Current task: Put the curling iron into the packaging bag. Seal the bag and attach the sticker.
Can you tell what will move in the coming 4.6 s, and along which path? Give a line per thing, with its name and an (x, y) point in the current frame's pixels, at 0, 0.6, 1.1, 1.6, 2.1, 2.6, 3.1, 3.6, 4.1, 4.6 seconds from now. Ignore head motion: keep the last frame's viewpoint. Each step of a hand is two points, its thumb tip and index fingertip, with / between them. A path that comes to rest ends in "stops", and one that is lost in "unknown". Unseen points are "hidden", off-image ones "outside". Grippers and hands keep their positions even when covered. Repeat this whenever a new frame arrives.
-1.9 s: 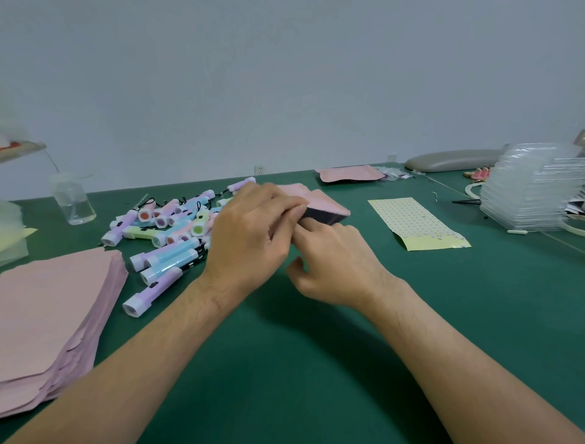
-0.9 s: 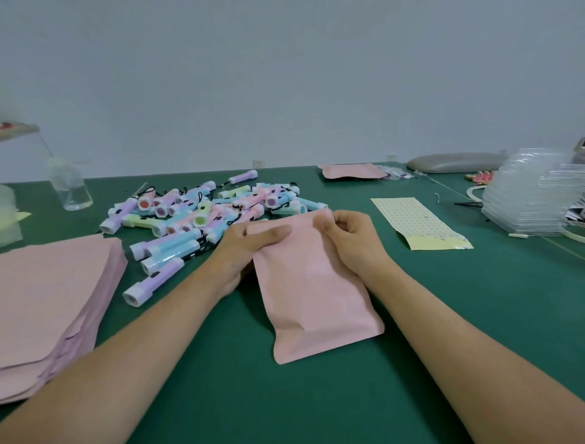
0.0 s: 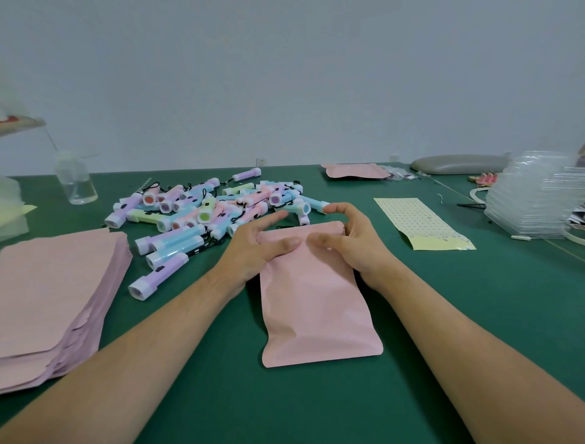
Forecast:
pink packaging bag: (314, 295) (292, 294) (294, 303) (298, 292) (300, 295) (301, 297) (301, 299) (301, 298) (308, 292) (309, 290)
yellow sticker sheet: (421, 223) (421, 223) (421, 223) (391, 209) (375, 217) stops
left hand: (301, 237)/(292, 209) (288, 233)/(284, 213) (297, 244)/(290, 220) (292, 235)/(283, 218) (293, 239)/(287, 222) (296, 241)/(292, 226) (296, 240)/(292, 224) (297, 241)/(292, 226) (293, 230)/(281, 221) (293, 224)/(283, 215)
right hand: (309, 239)/(321, 213) (309, 238)/(316, 214) (317, 217)/(325, 203) (369, 212)/(378, 213) (408, 217)/(398, 213) (401, 238)/(395, 236) (391, 235)/(395, 240) (396, 224)/(399, 235) (299, 251)/(297, 253) (296, 255)/(304, 231)

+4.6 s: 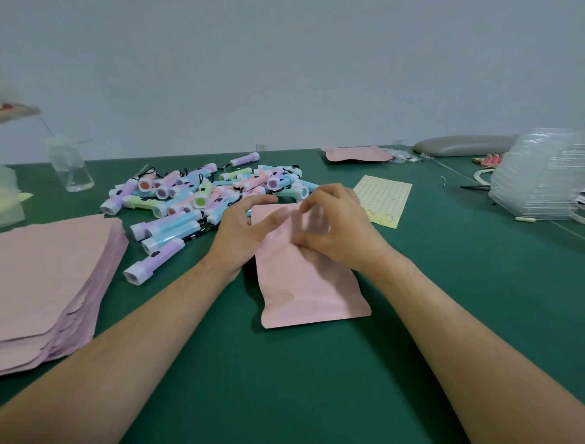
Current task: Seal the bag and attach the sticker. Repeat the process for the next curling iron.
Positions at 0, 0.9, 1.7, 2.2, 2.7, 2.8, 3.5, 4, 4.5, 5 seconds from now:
pink packaging bag: (303, 273) (404, 165) (450, 198) stops
pink packaging bag: (50, 271) (50, 271) (50, 271) (50, 271) (78, 269) (73, 271) (91, 272) outside (154, 151) (288, 248)
left hand: (289, 207)/(279, 198) (238, 204)/(234, 192) (258, 209)/(266, 199) (132, 240)/(69, 197) (103, 263)/(88, 237) (103, 260)/(90, 233) (136, 265)/(110, 226) (123, 255)/(129, 225) (159, 110)/(170, 84) (272, 213)/(276, 199)
right hand: (293, 239)/(301, 214) (407, 190)/(396, 180) (421, 180)/(469, 152) (309, 222)/(315, 184) (315, 223)/(319, 189) (314, 224)/(317, 189) (309, 225)/(310, 194) (310, 224)/(312, 193) (303, 216)/(312, 190) (355, 166)/(313, 197)

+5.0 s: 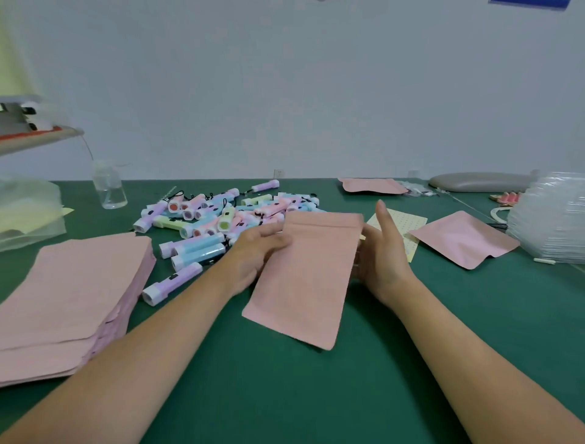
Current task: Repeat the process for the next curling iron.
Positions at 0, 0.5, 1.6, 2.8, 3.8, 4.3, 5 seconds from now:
pink packaging bag: (306, 276) (293, 298) (352, 219) (339, 216) (310, 225) (312, 226) (301, 215)
left hand: (291, 241)/(296, 228) (306, 251)/(313, 244) (311, 230)/(325, 254) (291, 231)/(294, 255) (280, 228)/(294, 243) (282, 229)/(293, 248) (271, 226)/(287, 235)
right hand: (373, 203)/(331, 228) (336, 256)/(331, 269) (312, 244)/(321, 251) (314, 237)/(330, 264) (426, 244)/(430, 227) (422, 224)/(444, 227) (347, 247)/(348, 229)

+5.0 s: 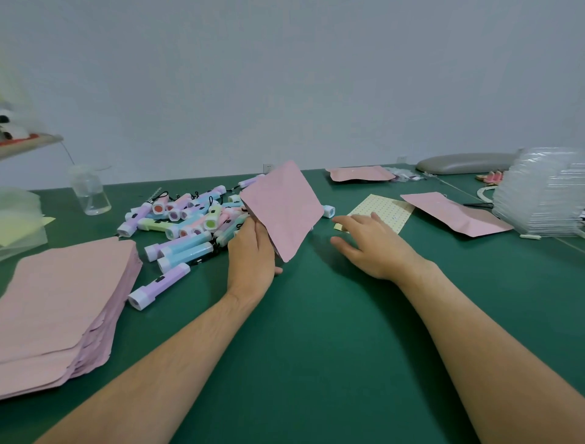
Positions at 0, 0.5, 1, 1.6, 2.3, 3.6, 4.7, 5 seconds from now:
pink packaging bag: (283, 207) (282, 206) (318, 200) (309, 201) (345, 209) (281, 193) (301, 212) (287, 220)
left hand: (256, 220)/(273, 228) (257, 222)/(271, 230) (288, 234)/(298, 236) (304, 237)/(307, 227) (295, 232)/(306, 227) (296, 243)/(288, 235) (287, 238)/(276, 242) (271, 237)/(275, 213)
right hand: (335, 236)/(335, 218) (369, 224)/(378, 242) (283, 237)/(295, 251) (301, 227)/(306, 251) (305, 232)/(321, 246) (313, 241)/(305, 246) (305, 237)/(326, 253) (304, 241)/(325, 255)

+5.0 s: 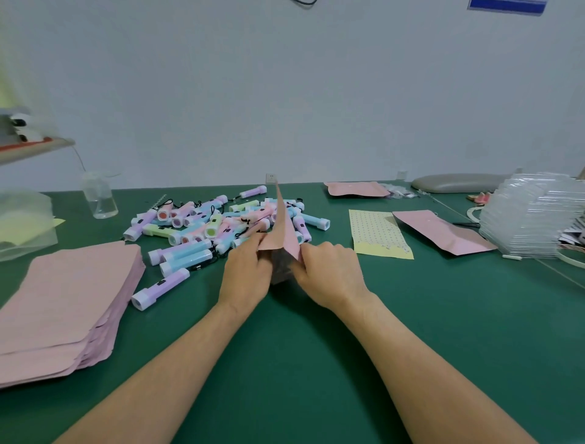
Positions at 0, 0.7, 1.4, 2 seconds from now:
pink packaging bag: (282, 233) (292, 235) (290, 226) (302, 226)
left hand: (266, 248)/(272, 225) (266, 262)/(276, 257) (289, 255)/(279, 210) (293, 261)/(310, 255)
right hand: (297, 252)/(315, 266) (318, 249)/(322, 261) (302, 241)/(312, 262) (316, 251)/(326, 260)

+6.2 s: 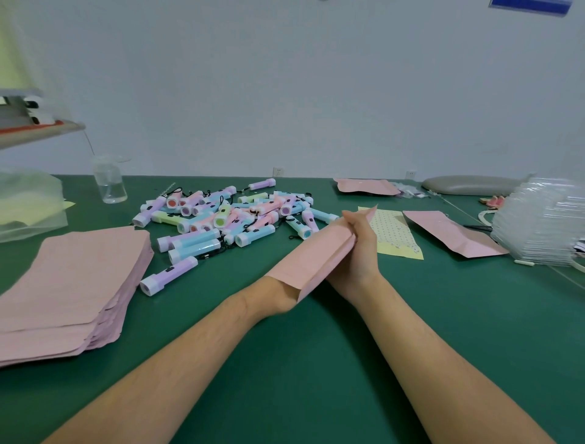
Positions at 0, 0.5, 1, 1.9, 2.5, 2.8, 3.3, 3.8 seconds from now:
pink packaging bag: (318, 255) (327, 250) (319, 245) (375, 236) (354, 243) (324, 254) (289, 280) (289, 280)
light blue mini curling iron: (255, 235) (255, 235) (255, 235) (255, 235) (263, 236) (263, 217) (289, 211) (306, 220)
left hand: (299, 278)/(300, 290) (311, 277)/(319, 250) (305, 271)/(320, 258) (251, 236)/(260, 227) (262, 242)/(250, 239) (251, 229)/(246, 213) (274, 225)/(278, 210) (300, 237)/(306, 224)
right hand: (337, 213)/(326, 226) (357, 207)/(341, 222) (319, 218)/(306, 223) (378, 209)/(378, 219) (350, 213)/(342, 223) (342, 209)/(317, 227) (333, 220)/(354, 188) (319, 220)/(305, 214)

